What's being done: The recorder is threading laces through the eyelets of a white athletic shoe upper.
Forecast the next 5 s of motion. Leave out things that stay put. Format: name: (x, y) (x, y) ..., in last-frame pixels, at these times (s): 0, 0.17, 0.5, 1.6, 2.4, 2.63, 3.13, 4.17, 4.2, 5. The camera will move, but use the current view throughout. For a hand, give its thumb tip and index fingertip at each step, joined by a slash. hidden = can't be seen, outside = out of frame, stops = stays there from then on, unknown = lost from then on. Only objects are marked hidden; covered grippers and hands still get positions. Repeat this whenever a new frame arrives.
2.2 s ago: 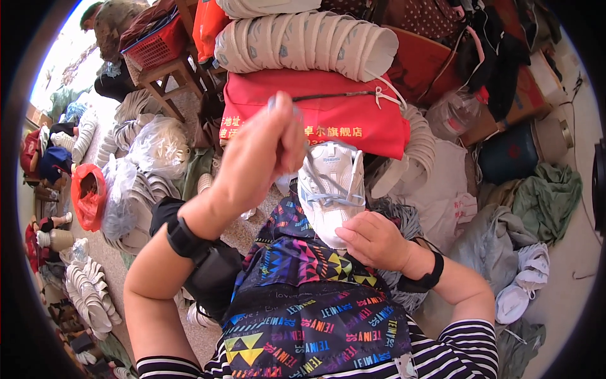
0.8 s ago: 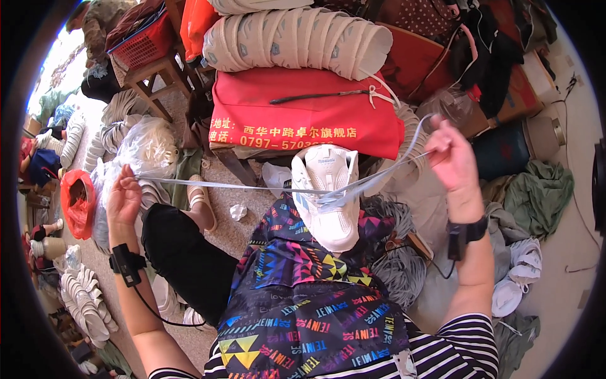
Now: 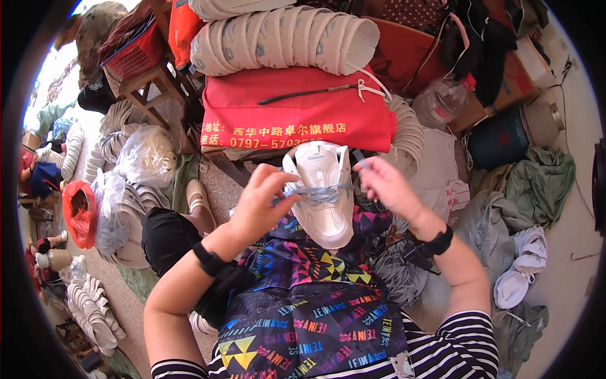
white athletic shoe upper: (322, 194) (323, 194) (322, 194) (320, 195) (323, 194) (323, 195) (322, 202) (323, 200) (322, 200) (325, 209)
gray shoelace: (320, 193) (326, 193) (331, 195) (321, 198) (322, 195) (321, 192) (334, 174) (318, 196) (316, 196) (304, 199)
left hand: (296, 199)/(296, 181) (310, 200)/(309, 187) (319, 190)/(315, 207) (297, 201)/(296, 207) (306, 191)/(297, 187) (316, 180)/(311, 178) (335, 160)/(350, 170) (295, 39)/(348, 98) (290, 35)/(349, 98) (321, 79)/(358, 113)
right hand: (363, 169)/(356, 169) (354, 175)/(350, 179) (353, 185)/(351, 182) (351, 187)/(348, 185) (334, 189)/(339, 184) (330, 177)/(332, 178) (439, 57)/(424, 63) (338, 190)/(344, 188) (338, 191)/(343, 188) (310, 189)/(311, 183)

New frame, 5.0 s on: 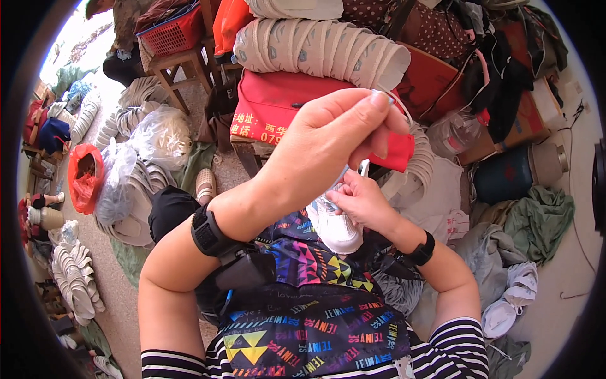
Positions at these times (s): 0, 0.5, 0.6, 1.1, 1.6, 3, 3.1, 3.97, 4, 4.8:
white athletic shoe upper: (337, 216) (337, 202) stops
gray shoelace: (329, 199) (343, 185) (345, 182) (348, 188) (351, 191) (336, 199) stops
left hand: (379, 93)/(400, 127) (269, 83)/(296, 92) (249, 83)/(276, 87) (322, 186)/(319, 182) (335, 207)/(327, 201) (243, 150)/(255, 155) (280, 163)/(290, 168) (321, 195)/(316, 212) (321, 197)/(315, 212) (323, 192)/(317, 192)
right hand: (329, 193)/(330, 188) (361, 174)/(354, 173) (370, 162)/(363, 160) (453, 108)/(452, 110) (468, 136)/(461, 135) (391, 186)/(390, 183) (362, 201)/(366, 194) (430, 186)/(424, 181) (436, 181)/(431, 174) (371, 191)/(370, 182)

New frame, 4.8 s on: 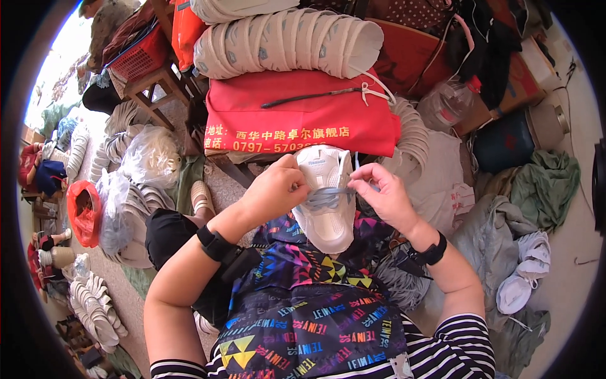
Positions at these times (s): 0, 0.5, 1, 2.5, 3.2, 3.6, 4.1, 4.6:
left hand: (307, 191)/(301, 192) (306, 143)/(311, 154) (326, 176)/(329, 168) (300, 178)/(301, 172) (279, 173)/(283, 152) (279, 176)/(291, 168) (276, 177)/(285, 166) (281, 178)/(288, 176)
right hand: (357, 182)/(356, 174) (362, 186)/(360, 175) (353, 190)/(356, 190) (333, 188)/(329, 180) (329, 182)/(325, 171) (333, 182)/(327, 179) (328, 183)/(330, 176) (339, 175)/(338, 168)

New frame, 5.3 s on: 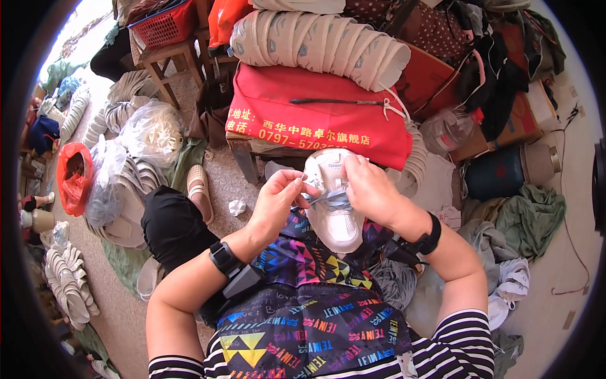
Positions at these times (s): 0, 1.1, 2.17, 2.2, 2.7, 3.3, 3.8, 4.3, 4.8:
gray shoelace: (333, 199) (328, 198) (344, 193) (347, 193) (342, 192) stops
left hand: (300, 177)/(305, 178) (300, 182)/(303, 178) (320, 185)/(318, 182) (320, 185)/(319, 181) (328, 187)/(325, 183) (329, 185)/(326, 181) (336, 185)/(332, 183) (305, 204)/(302, 197) (299, 209)/(296, 205)
right hand: (349, 182)/(347, 170) (335, 177)/(334, 167) (303, 113)/(304, 109) (301, 111)/(302, 106) (355, 171)/(358, 155) (357, 190)/(360, 182) (352, 188)/(357, 184) (414, 161)/(419, 159) (371, 174)/(373, 167)

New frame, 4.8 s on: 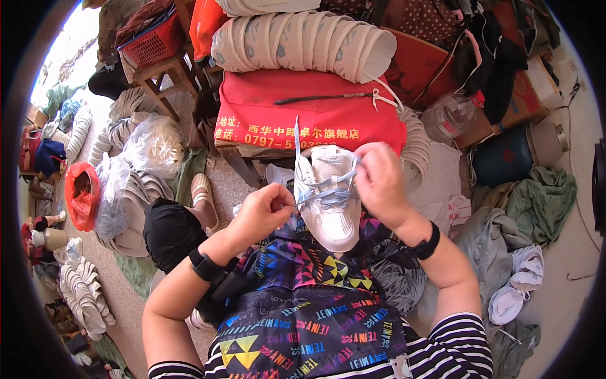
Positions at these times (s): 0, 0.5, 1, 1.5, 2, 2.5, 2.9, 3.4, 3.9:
left hand: (292, 210)/(289, 205) (309, 203)/(324, 191) (303, 190)/(303, 183) (207, 147)/(206, 146) (164, 161)/(166, 157) (169, 170)/(169, 166) (167, 159)/(174, 151) (124, 179)/(125, 169) (275, 163)/(278, 162)
right hand: (362, 168)/(363, 161) (485, 128)/(486, 127) (359, 183)/(359, 168) (352, 182)/(353, 174) (357, 177)/(359, 172) (370, 172)/(369, 171) (393, 167)/(393, 169) (462, 166)/(462, 167) (371, 166)/(363, 169)

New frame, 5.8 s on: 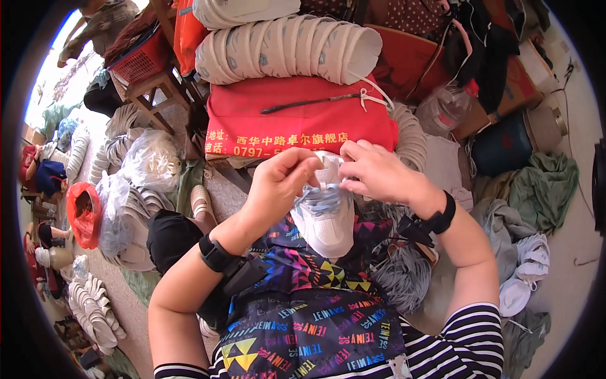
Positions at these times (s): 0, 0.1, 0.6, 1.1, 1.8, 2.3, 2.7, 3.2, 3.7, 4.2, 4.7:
white athletic shoe upper: (324, 206) (322, 205) (313, 211) (316, 207) (321, 204) stops
left hand: (314, 166)/(319, 170) (301, 162)/(305, 165) (313, 144)/(319, 141) (279, 144)/(290, 137) (158, 161)/(159, 147) (252, 170)/(259, 167) (184, 160)/(190, 154) (249, 168)/(255, 169) (290, 187)/(293, 194) (293, 191)/(292, 199) (296, 192)/(289, 193)
right hand: (348, 185)/(345, 171) (338, 188)/(346, 183) (334, 119)/(329, 122) (323, 147)/(316, 148) (442, 130)/(439, 122) (344, 188)/(342, 182) (355, 194)/(346, 184) (358, 171)/(350, 162) (357, 184)/(357, 179) (353, 185)/(353, 181) (352, 177)/(352, 173)

